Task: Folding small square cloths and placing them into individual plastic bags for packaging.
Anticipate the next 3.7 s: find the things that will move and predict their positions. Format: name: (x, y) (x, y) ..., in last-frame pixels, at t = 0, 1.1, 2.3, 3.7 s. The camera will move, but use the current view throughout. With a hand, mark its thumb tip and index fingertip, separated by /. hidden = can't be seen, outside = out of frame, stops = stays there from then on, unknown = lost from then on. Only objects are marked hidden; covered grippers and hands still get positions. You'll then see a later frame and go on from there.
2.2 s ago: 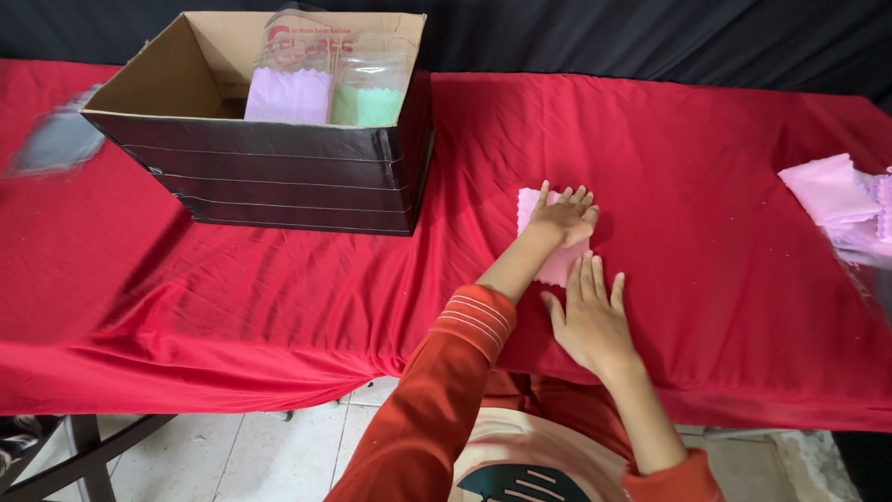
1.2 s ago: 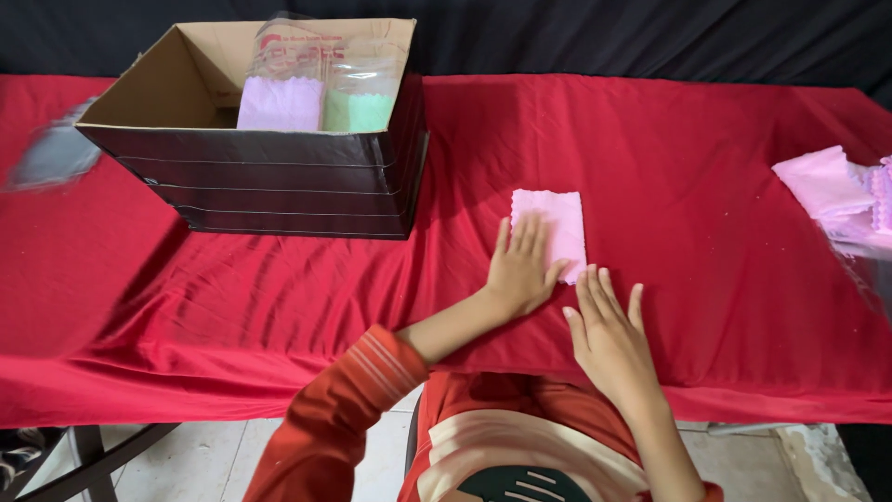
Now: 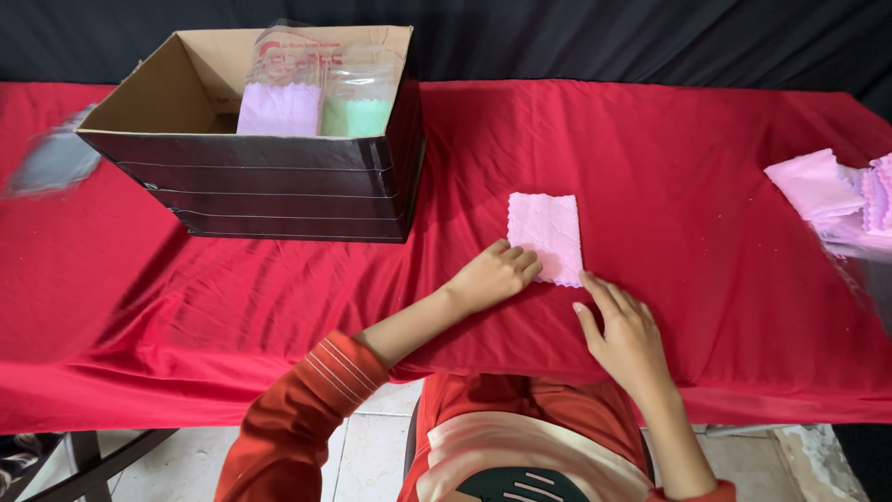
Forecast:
pink cloth with scalloped edges: (545, 238) (548, 246) (546, 256) (536, 257)
left hand: (526, 270)/(532, 262) (530, 308)/(535, 271) (514, 235)/(513, 239) (545, 271)/(538, 222)
right hand: (577, 308)/(581, 276) (579, 281)/(561, 272) (566, 240)/(568, 247) (537, 278)/(545, 232)

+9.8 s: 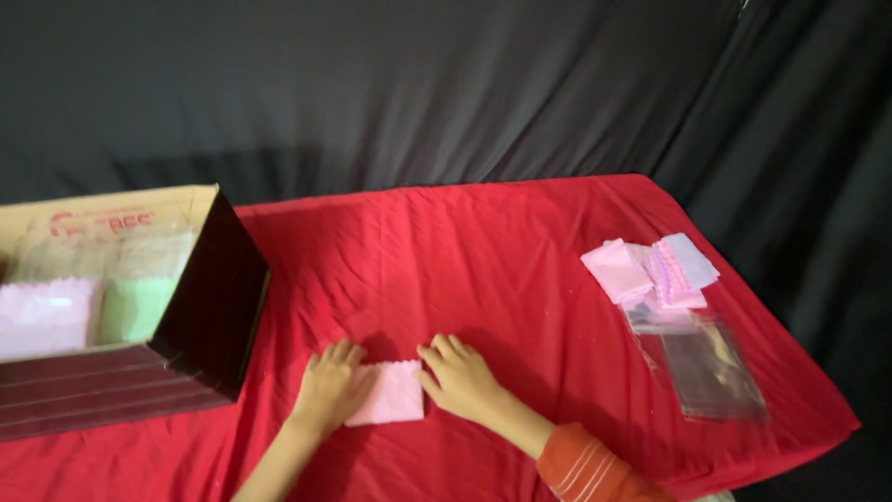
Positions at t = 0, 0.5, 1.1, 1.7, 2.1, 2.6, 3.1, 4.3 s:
pink cloth with scalloped edges: (385, 392) (391, 403) (400, 381) (407, 372) stops
clear plastic bag: hidden hidden hidden (662, 381) (674, 365) (664, 367) (700, 361) (388, 356)
left hand: (370, 370)/(359, 353) (380, 386)/(379, 368) (410, 396)/(390, 351) (415, 394)/(388, 351) (416, 395)/(386, 353) (417, 387)/(387, 346) (418, 394)/(385, 350) (357, 386)/(385, 330)
right hand: (419, 371)/(422, 347) (423, 389)/(423, 374) (412, 397)/(404, 354) (452, 373)/(444, 347) (655, 380)/(676, 392) (658, 355)/(677, 378) (730, 357)/(734, 367) (448, 332)/(439, 332)

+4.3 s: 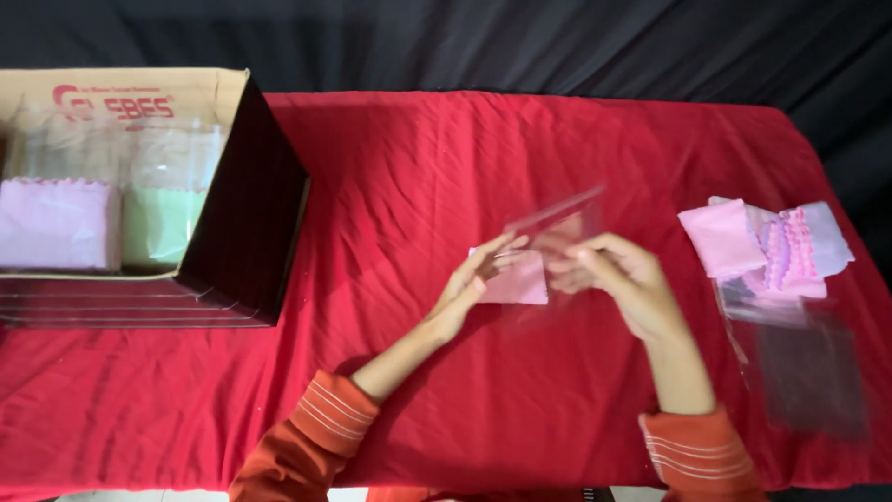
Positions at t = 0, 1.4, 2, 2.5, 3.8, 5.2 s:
pink cloth with scalloped edges: (510, 278) (510, 281) (551, 284) (576, 280) (544, 290) (534, 316)
clear plastic bag: (552, 258) (506, 296) (487, 314) stops
left hand: (484, 279)/(513, 229) (498, 267)/(505, 265) (500, 287)/(491, 242) (506, 311)/(508, 300) (515, 305)/(519, 285) (507, 277)/(510, 264)
right hand: (587, 251)/(570, 248) (540, 286)/(539, 279) (570, 284)/(573, 259) (585, 278)/(588, 264) (553, 299)/(555, 264) (535, 297)/(540, 287)

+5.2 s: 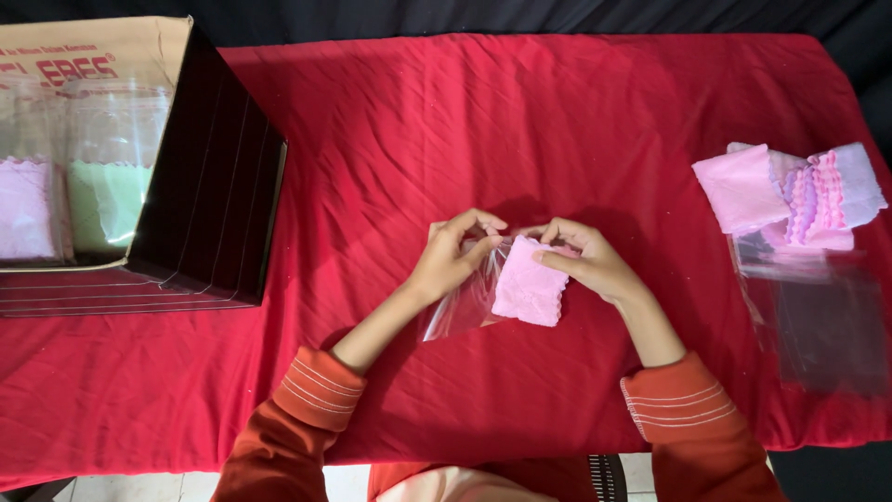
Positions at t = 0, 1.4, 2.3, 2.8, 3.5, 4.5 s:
pink cloth with scalloped edges: (532, 282) (541, 276) (545, 231) (529, 231) (525, 227) (490, 221)
clear plastic bag: (477, 286) (494, 265) (519, 169) (520, 165) (520, 167) (464, 184)
left hand: (502, 240)/(504, 225) (503, 233)/(504, 217) (534, 285)/(512, 212) (516, 259)/(505, 216) (507, 245)/(504, 222) (459, 204)/(484, 210)
right hand: (534, 260)/(539, 248) (535, 251)/(534, 235) (580, 201)/(581, 198) (557, 219)/(562, 206) (552, 229)/(560, 209) (509, 261)/(509, 225)

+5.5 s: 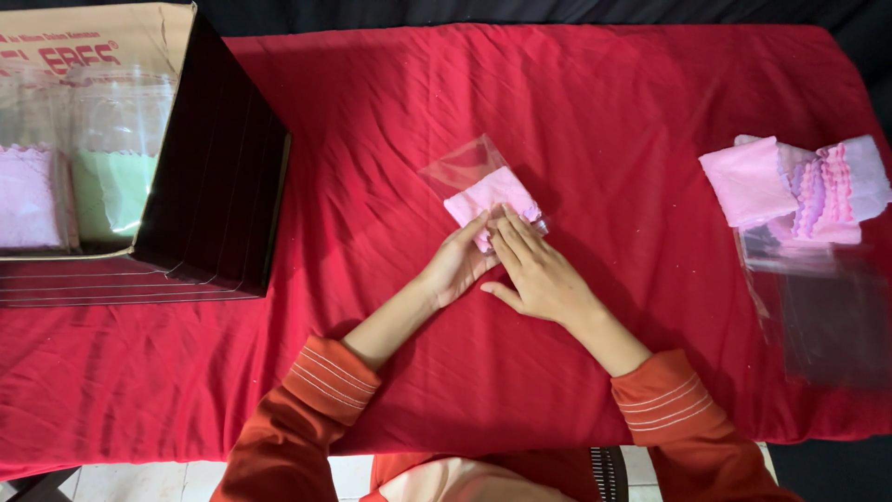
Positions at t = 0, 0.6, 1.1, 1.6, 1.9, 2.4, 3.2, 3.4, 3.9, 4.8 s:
pink cloth with scalloped edges: (493, 206) (497, 204) (499, 203) (501, 213) (504, 212) (528, 235) (559, 300) (560, 273) (554, 268) (560, 272)
clear plastic bag: (484, 194) (501, 216) (507, 220) (528, 218) (532, 219) (534, 215) (555, 282) (558, 255) (547, 246) (561, 253)
left hand: (485, 212)/(504, 215) (503, 225)/(526, 239) (502, 228)/(528, 239) (540, 288)/(555, 299) (488, 230)/(499, 201) (512, 253)/(518, 231) (532, 288)/(530, 267) (553, 297)/(548, 249) (544, 257)/(528, 246) (530, 250)/(516, 239)
right hand: (483, 289)/(497, 234) (482, 291)/(498, 226) (488, 294)/(497, 224) (593, 232)/(575, 233) (604, 219)/(573, 222) (555, 242)/(545, 246) (597, 294)/(579, 272) (569, 297)/(573, 250) (576, 256)/(564, 241) (591, 270)/(593, 256)

